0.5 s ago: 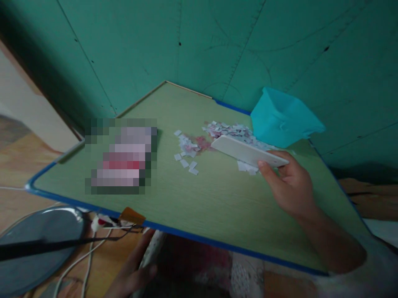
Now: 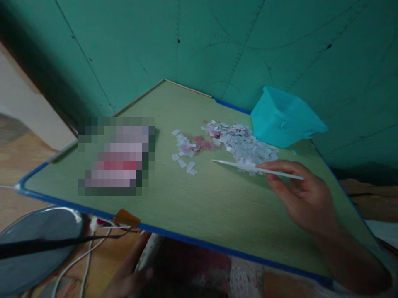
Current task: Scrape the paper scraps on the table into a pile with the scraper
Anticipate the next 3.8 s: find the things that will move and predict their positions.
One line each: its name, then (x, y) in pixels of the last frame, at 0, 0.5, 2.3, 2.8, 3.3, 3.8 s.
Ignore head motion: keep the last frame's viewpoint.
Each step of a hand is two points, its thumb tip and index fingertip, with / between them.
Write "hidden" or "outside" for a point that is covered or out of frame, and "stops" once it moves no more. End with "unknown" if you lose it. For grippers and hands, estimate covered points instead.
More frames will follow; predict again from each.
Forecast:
white plastic scraper: (257, 170) (252, 170) (226, 203) (225, 207) (222, 212) (223, 216)
right hand: (267, 176)/(260, 168) (267, 178)/(255, 169) (250, 211)/(237, 195) (248, 216)/(236, 202) (247, 221)/(232, 206) (250, 228)/(234, 210)

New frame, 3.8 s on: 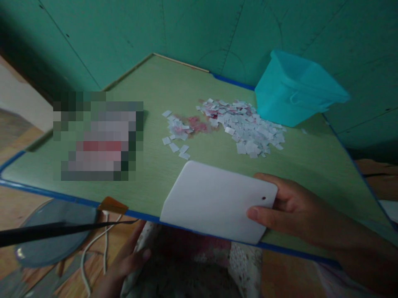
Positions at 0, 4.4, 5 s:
white plastic scraper: (219, 202) (221, 205) (239, 157)
right hand: (249, 214)/(231, 195) (250, 213)/(239, 200) (256, 165)/(250, 148)

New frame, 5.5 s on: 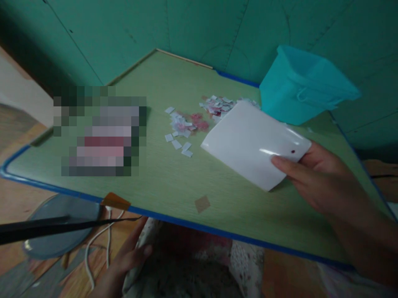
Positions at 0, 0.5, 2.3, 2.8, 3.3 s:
white plastic scraper: (255, 145) (257, 145) (227, 188) (227, 191) (228, 193)
brownish square paper scrap: (203, 204) (203, 204) (195, 220) (195, 224) (195, 227)
right hand: (270, 158)/(266, 139) (270, 159)/(268, 137) (253, 198)/(237, 176) (251, 200)/(235, 178) (255, 202)/(239, 182)

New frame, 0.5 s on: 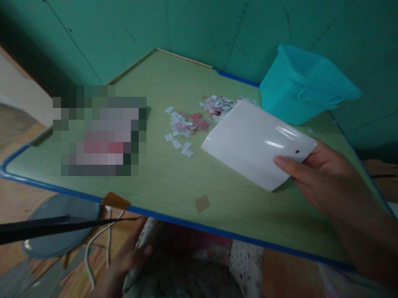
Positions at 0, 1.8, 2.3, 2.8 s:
white plastic scraper: (257, 145) (228, 188) (227, 191) (228, 193)
brownish square paper scrap: (203, 204) (195, 220) (195, 224) (195, 226)
right hand: (270, 158)/(269, 137) (253, 198)/(237, 176) (251, 200)/(235, 178) (255, 202)/(239, 182)

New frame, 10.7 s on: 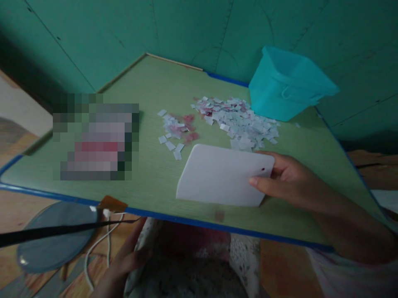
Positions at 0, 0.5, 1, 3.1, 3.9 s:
white plastic scraper: (225, 175) (224, 175) (218, 185) (244, 133) (229, 153)
left hand: (152, 236)/(151, 214) (136, 269)/(139, 237) (139, 271)/(140, 234) unknown
right hand: (248, 180)/(237, 170) (247, 185)/(236, 171) (243, 195)/(229, 180) (264, 140)/(263, 128) (252, 159)/(245, 152)

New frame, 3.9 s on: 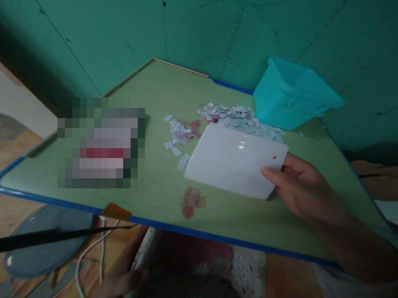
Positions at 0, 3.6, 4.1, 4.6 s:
white plastic scraper: (236, 161) (251, 147) (228, 208) (240, 153)
left hand: (145, 261)/(149, 226) (140, 273)/(138, 236) unknown
right hand: (260, 169)/(253, 161) (272, 161)/(262, 139) (262, 226)/(244, 214) (262, 173)/(252, 167)

